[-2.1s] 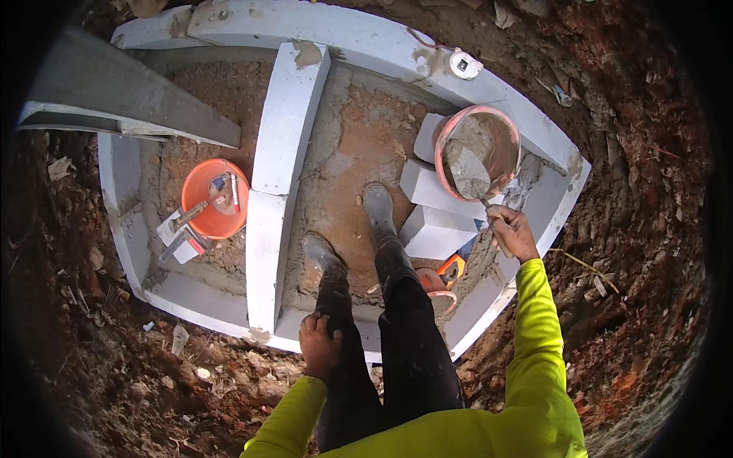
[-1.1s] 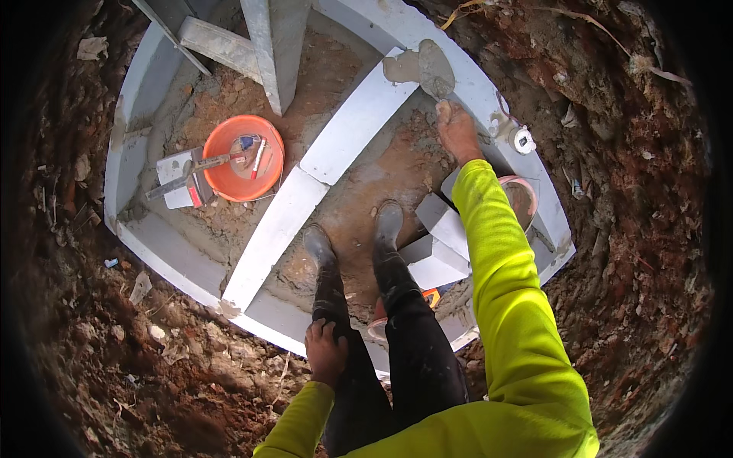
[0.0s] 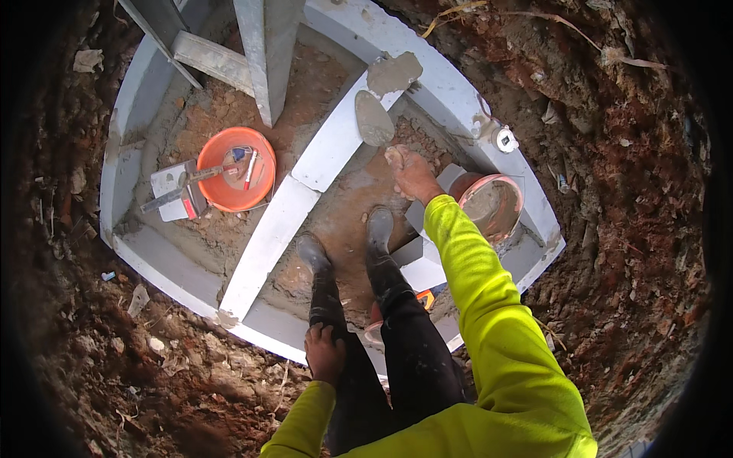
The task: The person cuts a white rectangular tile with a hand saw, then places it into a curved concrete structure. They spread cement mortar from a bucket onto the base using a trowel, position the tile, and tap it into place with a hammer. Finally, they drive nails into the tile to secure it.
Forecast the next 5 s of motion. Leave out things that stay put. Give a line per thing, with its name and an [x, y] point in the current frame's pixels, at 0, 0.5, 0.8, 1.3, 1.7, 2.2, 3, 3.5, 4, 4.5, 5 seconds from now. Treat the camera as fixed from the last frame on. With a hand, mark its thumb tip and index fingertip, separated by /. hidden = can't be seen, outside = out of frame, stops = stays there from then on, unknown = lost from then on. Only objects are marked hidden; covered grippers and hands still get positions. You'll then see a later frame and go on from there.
metal trowel with wooden handle: [376, 124] [414, 198] [494, 233] [472, 228] [399, 159] [418, 91] [402, 94] [419, 64] [371, 144] [485, 220] [470, 230]
right hand: [392, 149]/[395, 149] [425, 244]/[429, 238] [492, 263]/[496, 257] [485, 262]/[484, 258] [417, 207]/[420, 194] [431, 123]/[436, 112] [430, 124]/[433, 113] [434, 86]/[434, 89] [398, 175]/[401, 171] [480, 246]/[484, 244] [473, 268]/[472, 260]

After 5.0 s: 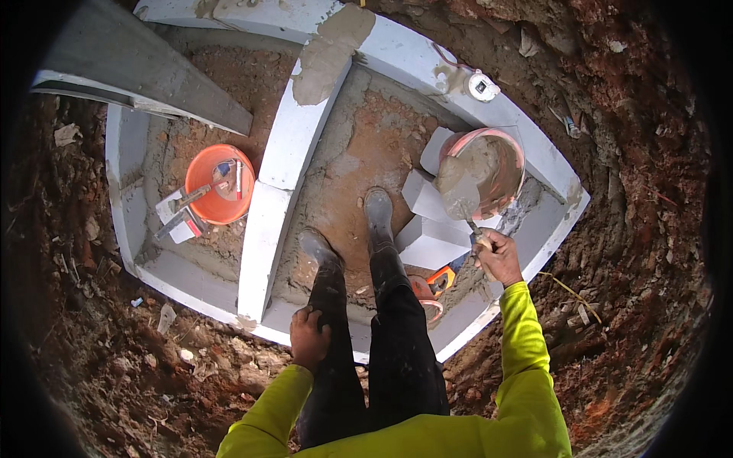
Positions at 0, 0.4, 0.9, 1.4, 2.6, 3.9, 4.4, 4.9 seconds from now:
metal trowel with wooden handle: [462, 199] [372, 41] [348, 45] [324, 124] [496, 172] [328, 118] [316, 148] [327, 168]
left hand: [326, 327]/[319, 313] [334, 330]/[325, 317] [336, 333]/[328, 321] [333, 333]/[325, 320] [322, 332]/[315, 318] [340, 346]/[332, 334] stops
right hand: [472, 242]/[470, 233] [386, 81]/[395, 71] [381, 55]/[389, 54] [359, 144]/[364, 127] [499, 213]/[503, 209] [345, 157]/[351, 144] [341, 188]/[349, 174] [331, 212]/[333, 212]

